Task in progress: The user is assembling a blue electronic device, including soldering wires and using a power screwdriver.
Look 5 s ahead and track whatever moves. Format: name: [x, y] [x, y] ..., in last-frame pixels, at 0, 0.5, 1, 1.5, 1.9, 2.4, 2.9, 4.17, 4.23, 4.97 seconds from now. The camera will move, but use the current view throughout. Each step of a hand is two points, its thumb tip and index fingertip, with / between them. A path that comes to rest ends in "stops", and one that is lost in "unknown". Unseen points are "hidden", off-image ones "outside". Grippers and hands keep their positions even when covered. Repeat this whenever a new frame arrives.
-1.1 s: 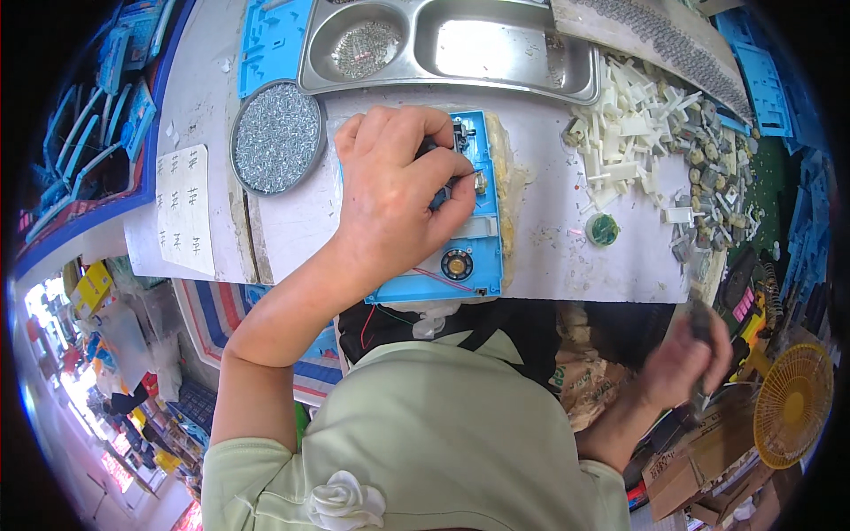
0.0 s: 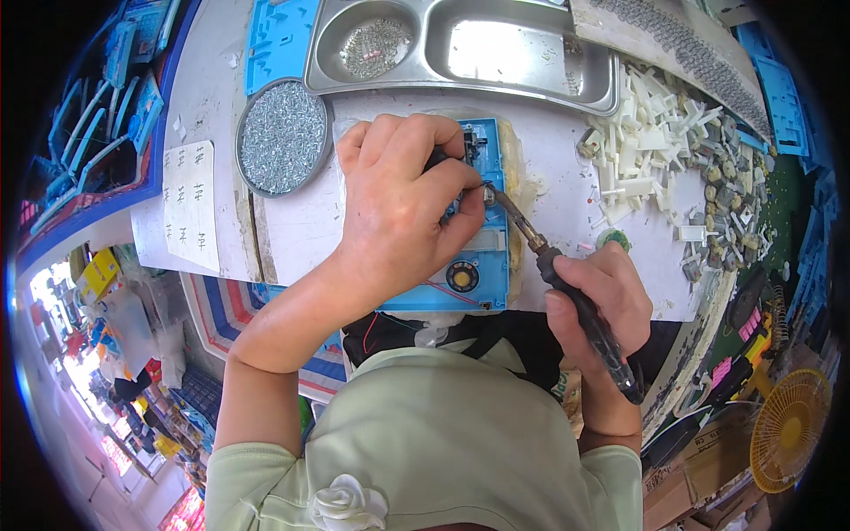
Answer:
black-handled soldering iron: [568, 283] [574, 285] [584, 285] [581, 290] [571, 295] [565, 294] [582, 294] [602, 292] [602, 290] [616, 245]
left hand: [460, 199]/[468, 183] [464, 197]/[466, 182] [459, 202]/[466, 186] [463, 216]/[471, 200] [458, 211]/[472, 198] [461, 209]/[471, 199] [460, 209]/[470, 196] [427, 228]/[441, 215] [399, 223]/[406, 211] [365, 210]/[364, 186]
right hand: [541, 291]/[560, 258] [552, 290]/[571, 261] [563, 293]/[586, 263] [559, 299]/[581, 268] [549, 301]/[568, 274] [547, 297]/[563, 274] [560, 300]/[582, 275] [581, 299]/[605, 266] [582, 297]/[606, 264] [603, 271]/[621, 220]

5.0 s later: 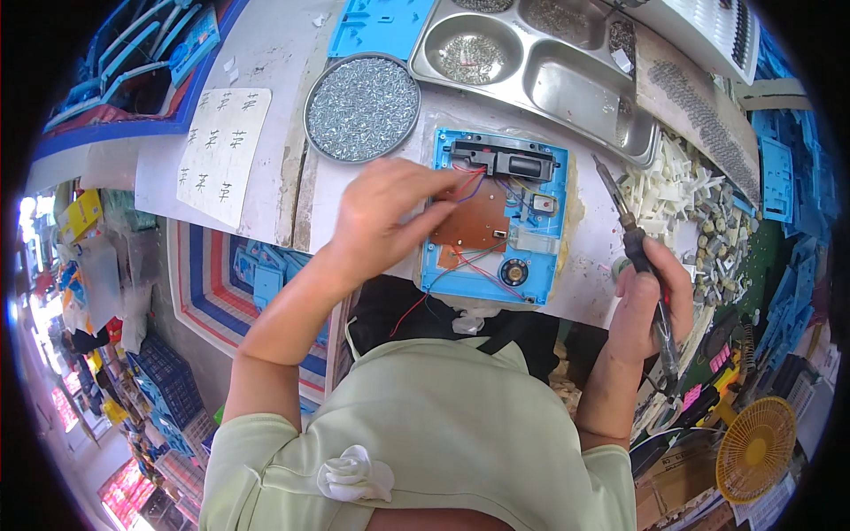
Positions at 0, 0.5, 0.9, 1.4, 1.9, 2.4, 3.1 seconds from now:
black-handled soldering iron: [641, 263] [579, 172] [567, 168] [564, 174] [562, 174] [623, 263] [576, 265]
red and blue wire pair: [469, 182] [511, 172] [510, 183] [513, 180] [507, 179] [500, 185] [492, 189]
left hand: [432, 197]/[443, 174] [510, 184]/[508, 177] [499, 193]/[499, 179] [502, 189]/[504, 178] [487, 188]/[484, 179] stops
right hand: [632, 280]/[646, 246] [533, 195]/[561, 121] [525, 185]/[548, 116] [521, 188]/[549, 122] [523, 186]/[545, 127] [596, 268]/[621, 243] [556, 272]/[570, 248]

